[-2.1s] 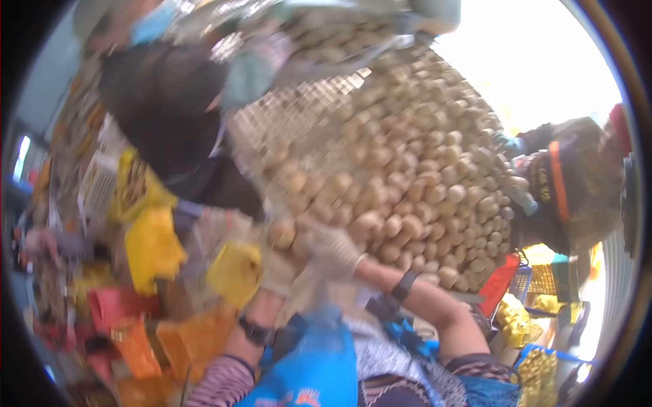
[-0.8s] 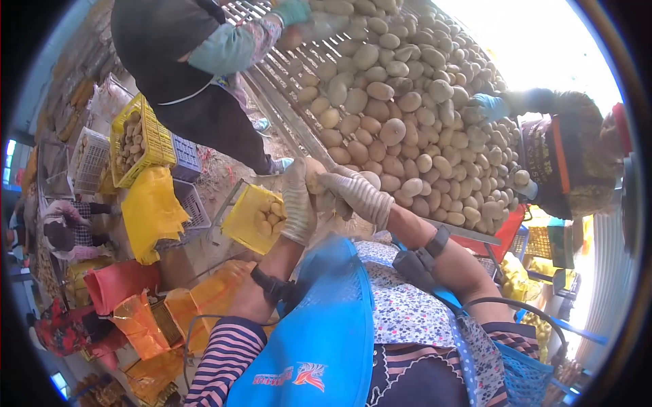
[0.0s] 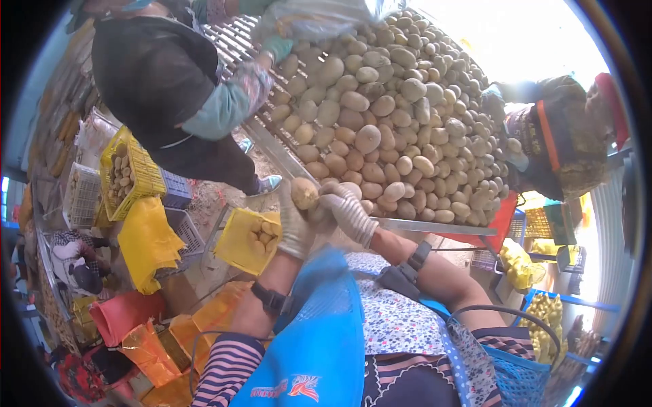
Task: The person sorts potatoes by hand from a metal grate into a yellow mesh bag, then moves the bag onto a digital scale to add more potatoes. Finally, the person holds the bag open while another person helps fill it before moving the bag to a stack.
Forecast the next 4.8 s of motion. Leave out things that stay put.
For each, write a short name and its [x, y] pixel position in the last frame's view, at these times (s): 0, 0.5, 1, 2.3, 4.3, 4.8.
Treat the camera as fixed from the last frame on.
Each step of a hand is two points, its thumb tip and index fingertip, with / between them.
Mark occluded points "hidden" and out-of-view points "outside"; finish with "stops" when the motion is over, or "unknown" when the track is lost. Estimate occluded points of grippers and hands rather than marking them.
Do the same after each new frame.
large oval potato: [304, 192] [302, 205] [304, 210] [417, 165] [381, 101] [275, 232]
left hand: [276, 182]/[308, 183] [276, 195]/[307, 193] [284, 195]/[314, 193] [425, 174]/[405, 141] [373, 90]/[382, 89] [270, 228]/[280, 217]
right hand: [320, 198]/[315, 195] [318, 203]/[315, 206] [320, 215]/[317, 215] [427, 161]/[416, 167] [401, 64]/[404, 53] [301, 215]/[293, 203]

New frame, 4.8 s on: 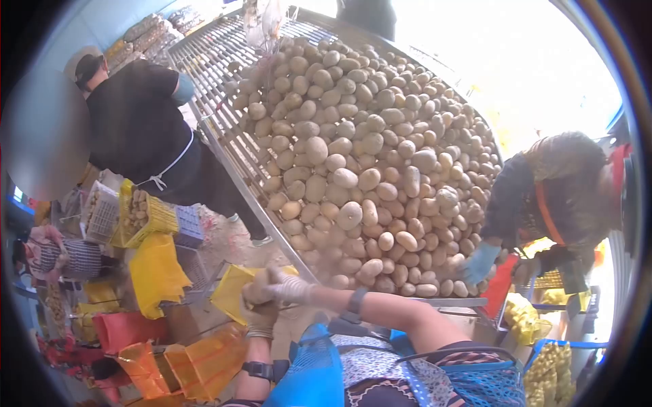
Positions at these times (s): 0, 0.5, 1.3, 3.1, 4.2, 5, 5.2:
large oblong potato: [317, 151] [317, 151] [320, 159] [183, 365] hidden hidden hidden
left hand: [249, 290]/[260, 281] [286, 182]/[287, 179] [300, 151]/[327, 147] [179, 371]/[180, 357] [180, 356]/[182, 349] [319, 197]/[307, 171] [311, 178]/[310, 169]
right hand: [273, 285]/[269, 273] [416, 160]/[419, 146] [423, 149]/[402, 147] [163, 349]/[152, 329] [258, 296]/[257, 292] [354, 188]/[345, 174] [343, 190]/[331, 173]

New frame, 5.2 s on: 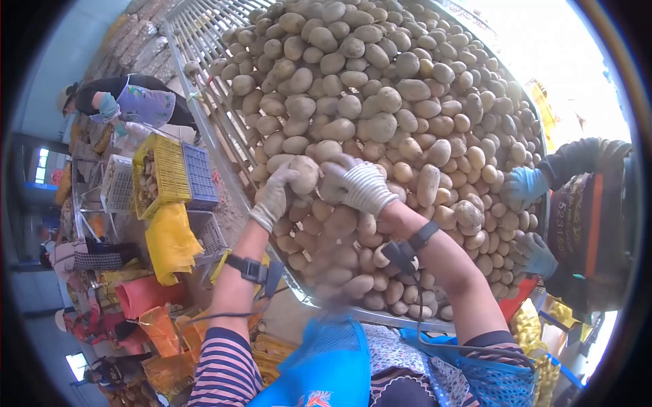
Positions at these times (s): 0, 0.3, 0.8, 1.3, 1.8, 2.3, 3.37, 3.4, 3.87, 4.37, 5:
large round potato: [303, 174] [276, 199] [230, 284] hidden hidden hidden hidden hidden hidden hidden hidden
oval tan potato: [333, 175] [328, 192] hidden hidden hidden hidden hidden hidden hidden hidden hidden
round tan potato: hidden hidden hidden hidden [355, 166] [238, 287] hidden hidden hidden hidden hidden
large tan potato: hidden hidden hidden hidden [387, 242] [261, 290] hidden hidden hidden hidden hidden
oval tan potato: hidden hidden hidden hidden hidden hidden hidden hidden [289, 146] [231, 271] hidden
left hand: [297, 175]/[301, 158] [254, 189]/[281, 177] [229, 281]/[233, 272] [254, 233]/[254, 223] [360, 159]/[366, 153] [247, 290]/[256, 274] [348, 143]/[338, 111] [347, 144]/[336, 113] [268, 131]/[298, 127] [210, 266]/[231, 253] [315, 291]/[309, 275]
right hand: [338, 191]/[325, 168] [335, 180]/[318, 166] [229, 287]/[233, 272] [331, 238]/[333, 220] [402, 218]/[385, 216] [258, 275]/[255, 274] [385, 107]/[380, 90] [376, 109]/[369, 92] [342, 112]/[338, 98] [230, 268]/[239, 270] [389, 320]/[390, 312]

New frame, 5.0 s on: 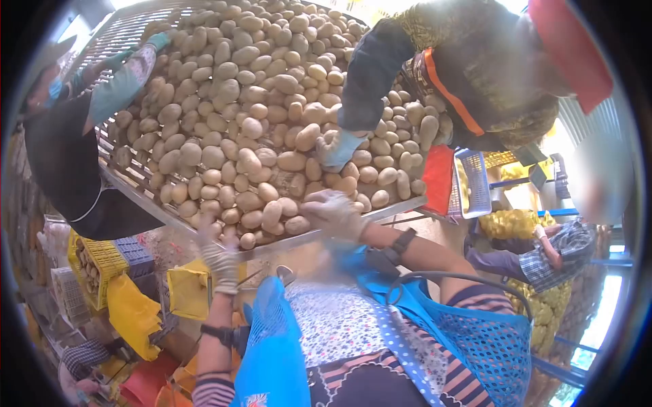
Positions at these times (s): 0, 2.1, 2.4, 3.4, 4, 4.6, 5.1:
oval dusty potato: hidden [205, 145] [226, 145] [279, 194] hidden hidden hidden
large blemished potato: hidden hidden hidden hidden [226, 181] [325, 145] [300, 126]
left hand: [228, 228]/[216, 217] [176, 218]/[180, 215] [196, 171]/[199, 165] [278, 186]/[277, 164] [181, 278]/[177, 274] [213, 153]/[203, 143] [261, 128]/[264, 128]
right hand: [311, 220]/[304, 211] [204, 163]/[202, 145] [231, 153]/[219, 130] [281, 144]/[283, 136] [232, 189]/[220, 167] [331, 127]/[321, 134] [311, 111]/[299, 123]

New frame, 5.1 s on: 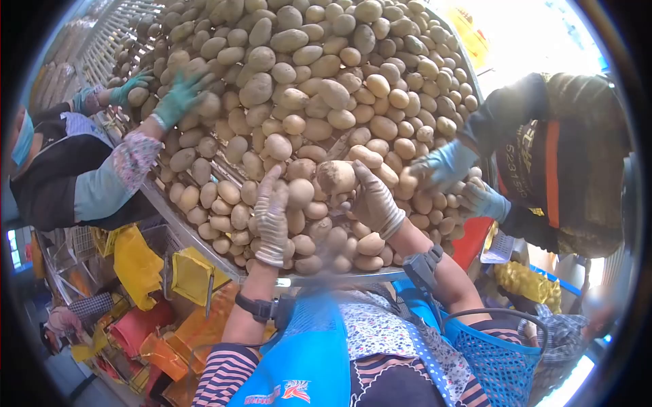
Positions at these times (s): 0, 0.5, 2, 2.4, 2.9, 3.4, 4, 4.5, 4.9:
large blemished potato: [336, 177] [324, 183] [194, 281] hidden hidden hidden hidden hidden hidden
small round potato: [300, 192] hidden [194, 297] hidden hidden hidden hidden hidden hidden
round dusty potato: hidden hidden hidden hidden [252, 105] [195, 155] [188, 283] hidden hidden
large tan potato: hidden hidden hidden hidden hidden [222, 115] [201, 284] hidden hidden
left hand: [283, 180]/[290, 166] [300, 157]/[315, 164] [181, 283]/[191, 275] [193, 203]/[182, 188] [244, 100]/[253, 92] [173, 166]/[204, 141] [174, 280]/[186, 274] [216, 109]/[206, 90] [264, 124]/[258, 107]
right hand: [355, 161]/[336, 171] [316, 188]/[326, 168] [274, 189]/[273, 180] [275, 180]/[279, 169] [286, 84]/[276, 65] [221, 111]/[231, 91] [233, 81]/[238, 67] [299, 86]/[293, 67] [315, 129]/[309, 107]

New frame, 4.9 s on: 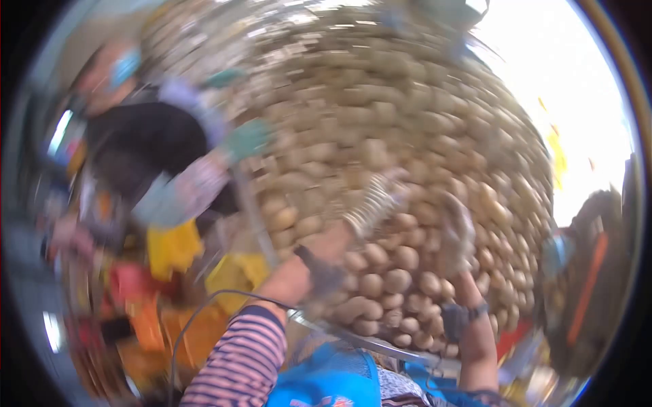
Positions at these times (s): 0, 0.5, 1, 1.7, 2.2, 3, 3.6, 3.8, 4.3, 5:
round pale potato: hidden hidden hidden hidden hidden [351, 281] [240, 336] [226, 303] hidden hidden
oblong tan potato: hidden hidden hidden hidden hidden [378, 294] [246, 316] hidden hidden hidden
left hand: [401, 196]/[398, 177] [188, 276]/[191, 275] [205, 247]/[208, 238] [481, 266]/[486, 261] [477, 270]/[483, 258] [346, 290]/[363, 272] [244, 318]/[255, 317] [221, 290]/[229, 293] [288, 290]/[289, 281] [211, 312]/[224, 306]
right hand: [440, 219]/[442, 198] [390, 293]/[394, 278] [502, 354]/[508, 343] [531, 339]/[530, 343] [479, 266]/[481, 258] [383, 307]/[393, 280] [290, 314]/[296, 309] [398, 306]/[399, 297] [380, 283]/[378, 266] [220, 321]/[225, 310]

